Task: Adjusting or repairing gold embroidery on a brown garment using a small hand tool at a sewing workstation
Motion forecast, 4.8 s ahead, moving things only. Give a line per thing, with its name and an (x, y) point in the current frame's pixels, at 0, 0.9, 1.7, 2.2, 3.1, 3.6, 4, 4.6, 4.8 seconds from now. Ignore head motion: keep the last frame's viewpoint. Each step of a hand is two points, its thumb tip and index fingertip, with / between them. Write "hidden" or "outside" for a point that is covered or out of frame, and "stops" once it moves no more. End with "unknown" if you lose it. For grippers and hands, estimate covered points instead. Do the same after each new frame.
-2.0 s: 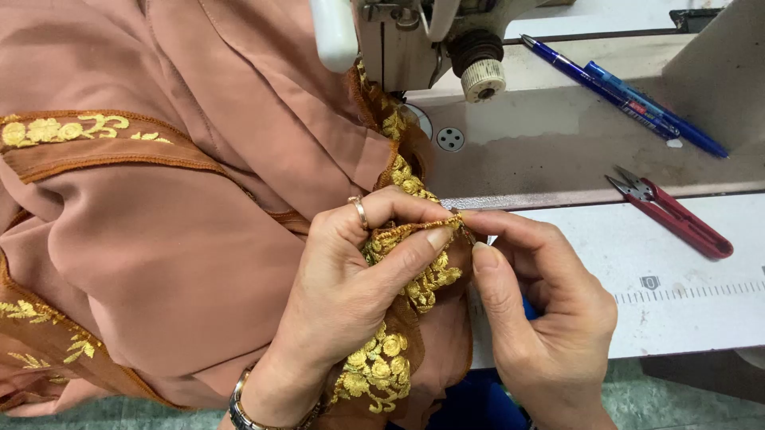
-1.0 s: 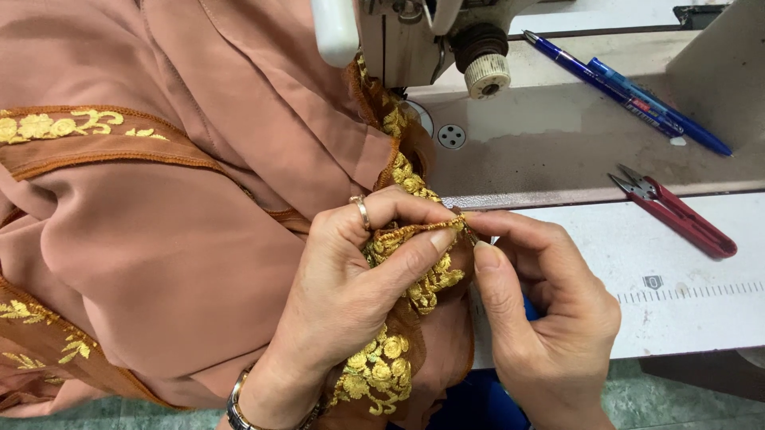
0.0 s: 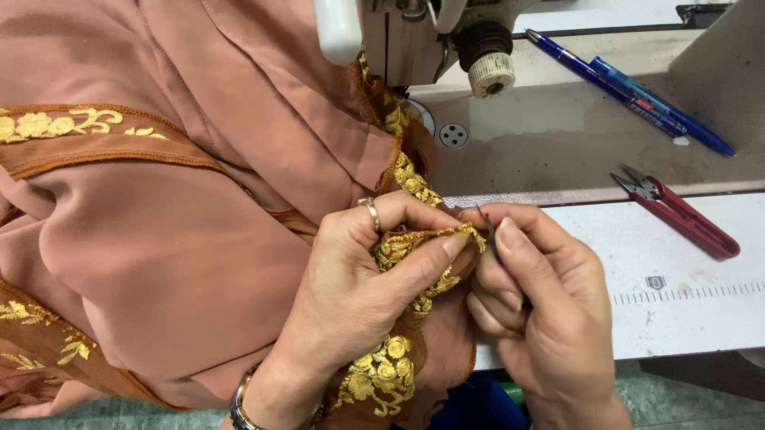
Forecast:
brown garment with gold embroidery: (227, 203) (225, 203) (204, 208) (190, 219) (168, 239) (172, 240) (168, 241) (167, 237) (158, 249)
blue seam ripper: (500, 248) (521, 254) (576, 257) (548, 253) (517, 239) (555, 290) (546, 307) (550, 310) (542, 312)
left hand: (462, 240)/(466, 234) (462, 248)/(470, 242) (452, 304)/(448, 251) (288, 144)/(287, 111) (438, 286)/(437, 286) (451, 305)/(457, 301) (478, 335)/(458, 303) (457, 320)/(461, 316) (465, 319)/(470, 319)
right hand: (506, 233)/(474, 215) (472, 261)/(471, 223) (515, 253)/(510, 242) (492, 250)/(493, 246) (521, 249)/(483, 258) (496, 277)/(491, 269) (489, 298)/(485, 299) (497, 302)/(491, 275) (562, 296)/(510, 264)

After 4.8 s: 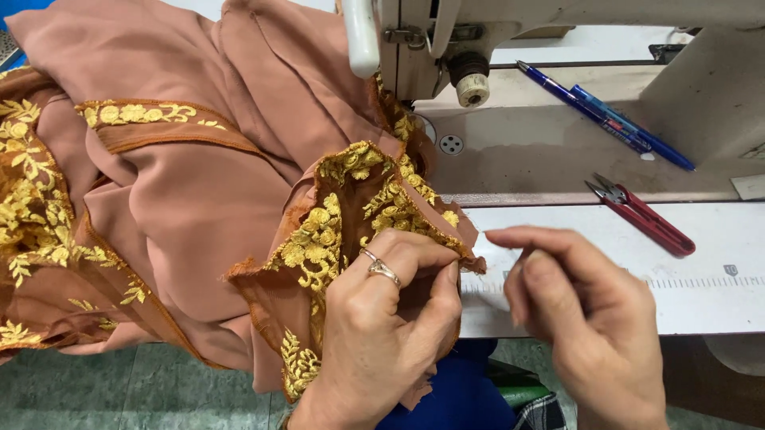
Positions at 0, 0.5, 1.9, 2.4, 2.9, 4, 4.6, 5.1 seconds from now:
brown garment with gold embroidery: (232, 195) (238, 197) (252, 199) (284, 195) (276, 195) stops
blue seam ripper: (512, 271) (498, 277) hidden (558, 224) stops
red thread snips: (643, 216) (643, 216) (643, 216) (646, 210) (653, 178) (539, 285) (539, 281) (537, 277)
left hand: (449, 265)/(453, 265) (459, 266)/(461, 264) (470, 260)/(472, 254) (482, 250)/(482, 252) (474, 245)/(475, 244) (482, 247)/(484, 246) stops
right hand: (528, 258)/(491, 237) (499, 281)/(477, 252) (523, 277)/(496, 245) (621, 208)/(613, 172) (634, 189)/(606, 174) (552, 274)/(516, 306) (553, 263)/(536, 319) (538, 257)/(504, 275)

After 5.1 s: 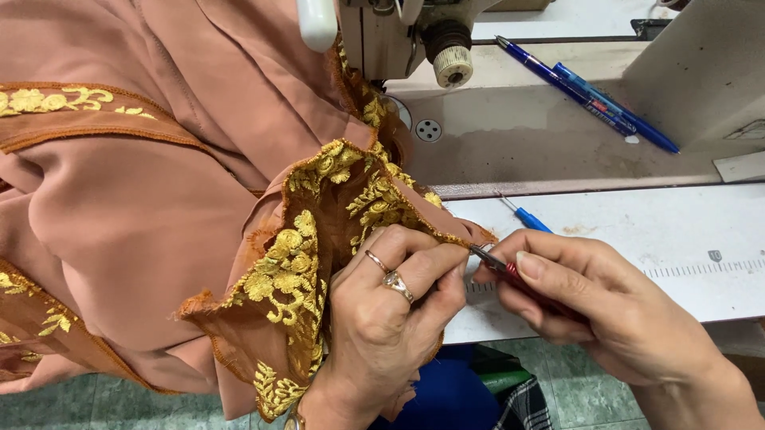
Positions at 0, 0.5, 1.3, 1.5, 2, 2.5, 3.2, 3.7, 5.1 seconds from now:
red thread snips: (516, 276) (521, 256) (528, 264) (537, 255) (538, 287) (520, 284) (518, 283) (520, 283) (511, 263)
right hand: (518, 258)/(482, 277) (529, 258)/(503, 263) (478, 268)/(477, 261) (484, 252)/(488, 259) (552, 274)/(488, 300) (529, 263)/(488, 299) (530, 264)/(488, 299) (526, 262)/(498, 298) (524, 265)/(506, 283)

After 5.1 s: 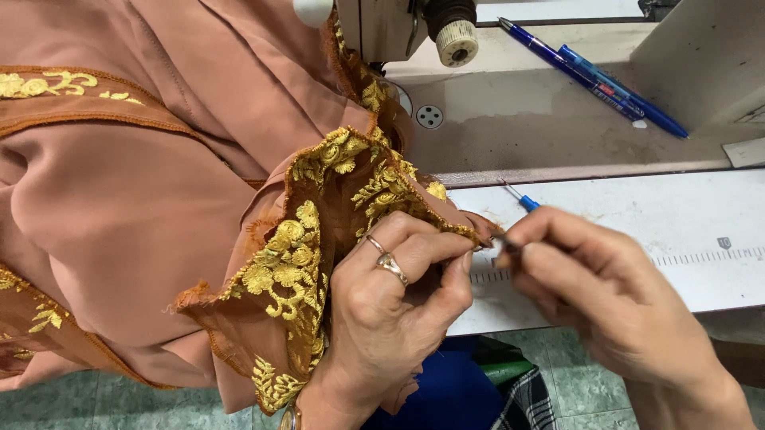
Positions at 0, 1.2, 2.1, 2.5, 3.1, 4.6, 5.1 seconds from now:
red thread snips: (514, 250) (537, 231) (510, 265) (511, 266) (514, 269) (533, 246) (528, 279)
left hand: (463, 252)/(468, 245) (454, 237)/(454, 246) (454, 241)/(456, 250) (456, 241)/(457, 251) (452, 243)/(454, 255) (455, 244)/(457, 249) (457, 249)/(459, 251)
right hand: (527, 252)/(509, 270) (502, 234)/(502, 204) (526, 266)/(495, 268) (530, 264)/(496, 267) (528, 250)/(500, 268) (484, 249)/(491, 246) (548, 265)/(502, 281)

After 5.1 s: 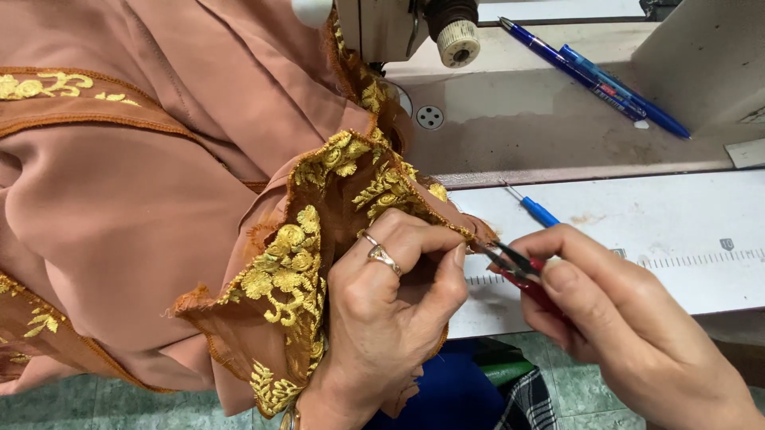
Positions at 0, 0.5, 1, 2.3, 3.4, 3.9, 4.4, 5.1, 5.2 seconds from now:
red thread snips: (528, 276) (520, 272) (515, 271) (556, 261) (499, 274) stops
left hand: (458, 245)/(460, 247) (456, 249)/(461, 248) (458, 254)/(459, 257) (443, 253)/(449, 254) (435, 240)/(442, 244) (437, 241)/(444, 244) (438, 241)/(445, 245) (441, 250)/(447, 250) (442, 252)/(445, 249)
right hand: (549, 261)/(502, 277) (538, 258)/(501, 271) (536, 267)/(500, 266) (545, 276)/(512, 241) (512, 258)/(475, 274) (514, 260)/(476, 277) (510, 259)/(473, 275) (509, 258)/(474, 292) (510, 256)/(474, 292)

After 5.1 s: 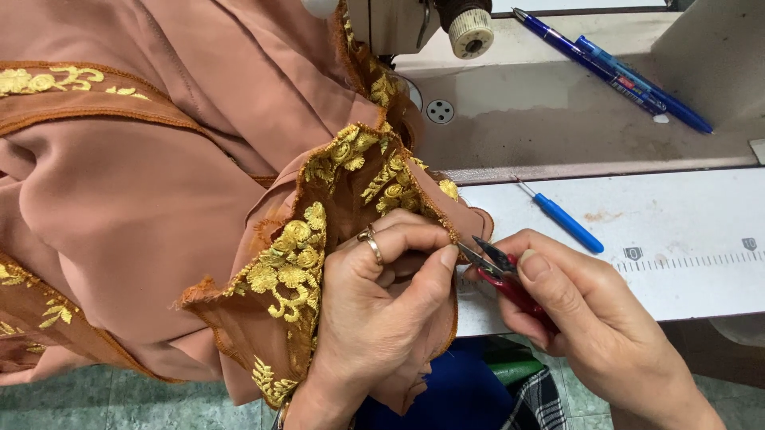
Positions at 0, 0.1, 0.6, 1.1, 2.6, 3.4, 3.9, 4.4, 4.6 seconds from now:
blue seam ripper: (563, 220) (563, 220) (563, 220) (563, 220) (516, 293) stops
red thread snips: (506, 278) (505, 278) (504, 276) (641, 191) (649, 195) stops
left hand: (450, 250)/(456, 251) (451, 252)/(454, 250) (442, 244)/(448, 251) (442, 239)/(449, 242) (430, 238)/(440, 232) (432, 239)/(445, 235) stops
right hand: (519, 259)/(483, 294) (520, 258)/(483, 293) (518, 267)/(484, 279) (607, 186)/(641, 168) (479, 279)/(465, 228) (480, 275)/(470, 230) stops

